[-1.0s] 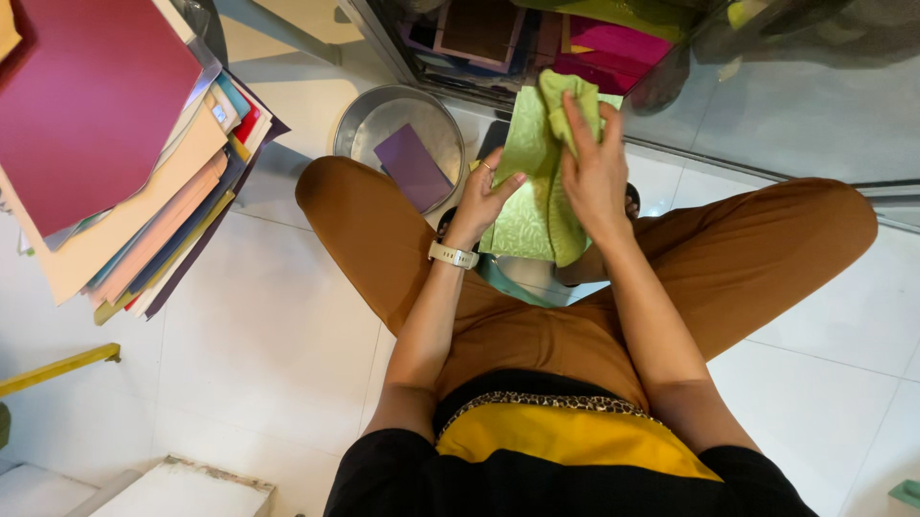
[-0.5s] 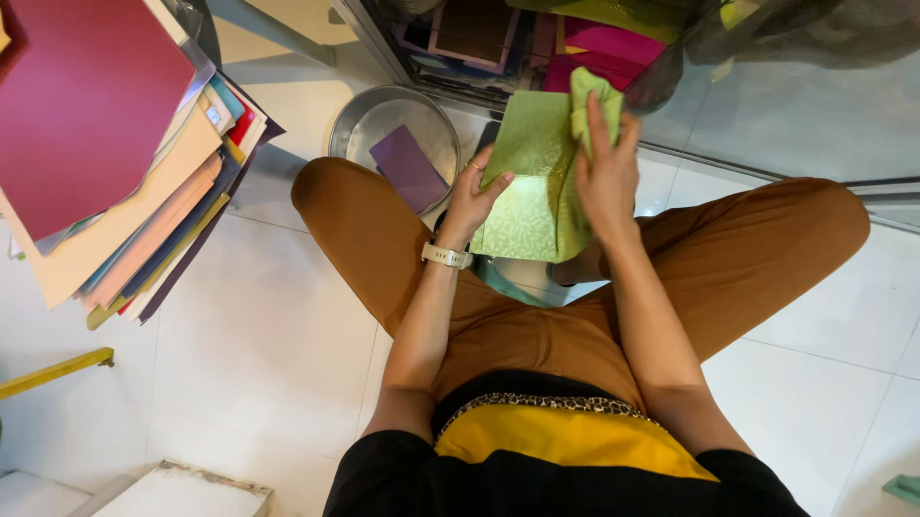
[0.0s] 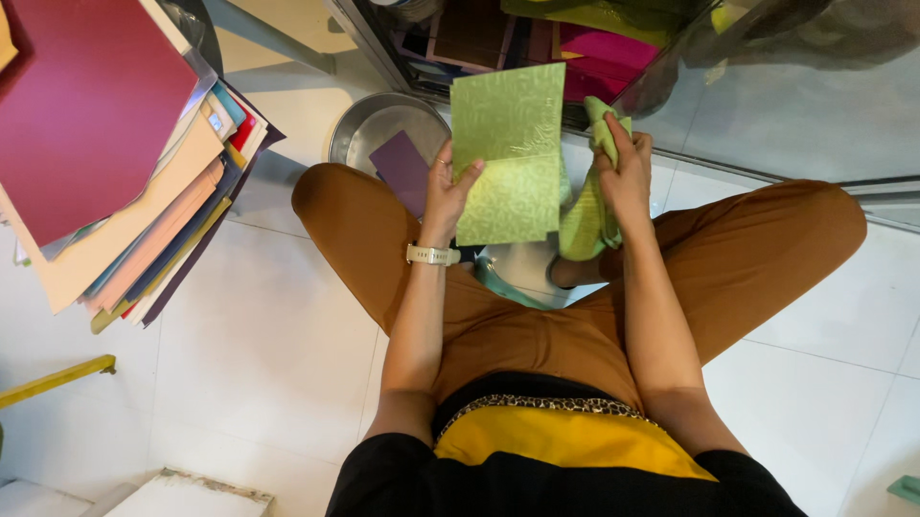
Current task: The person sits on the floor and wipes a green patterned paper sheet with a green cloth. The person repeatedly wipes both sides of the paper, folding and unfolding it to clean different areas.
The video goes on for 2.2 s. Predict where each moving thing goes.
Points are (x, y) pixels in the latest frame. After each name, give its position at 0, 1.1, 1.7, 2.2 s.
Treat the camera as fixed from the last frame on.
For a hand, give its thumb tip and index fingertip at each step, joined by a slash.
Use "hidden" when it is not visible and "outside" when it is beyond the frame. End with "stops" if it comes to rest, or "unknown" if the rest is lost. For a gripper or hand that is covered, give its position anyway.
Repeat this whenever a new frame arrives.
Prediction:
green cloth: (591, 194) (545, 181) (533, 102) (548, 94)
green patterned paper sheet: (507, 154) (516, 80) (598, 18) (609, 23)
green patterned paper sheet: hidden (398, 122) (427, 136) (445, 138)
left hand: (484, 164)/(464, 129) (377, 154)/(365, 142) (397, 160)/(382, 146) (412, 157)/(404, 139)
right hand: (604, 156)/(608, 111) (564, 100)/(567, 104) (600, 12)/(597, 24) (603, 18)/(576, 33)

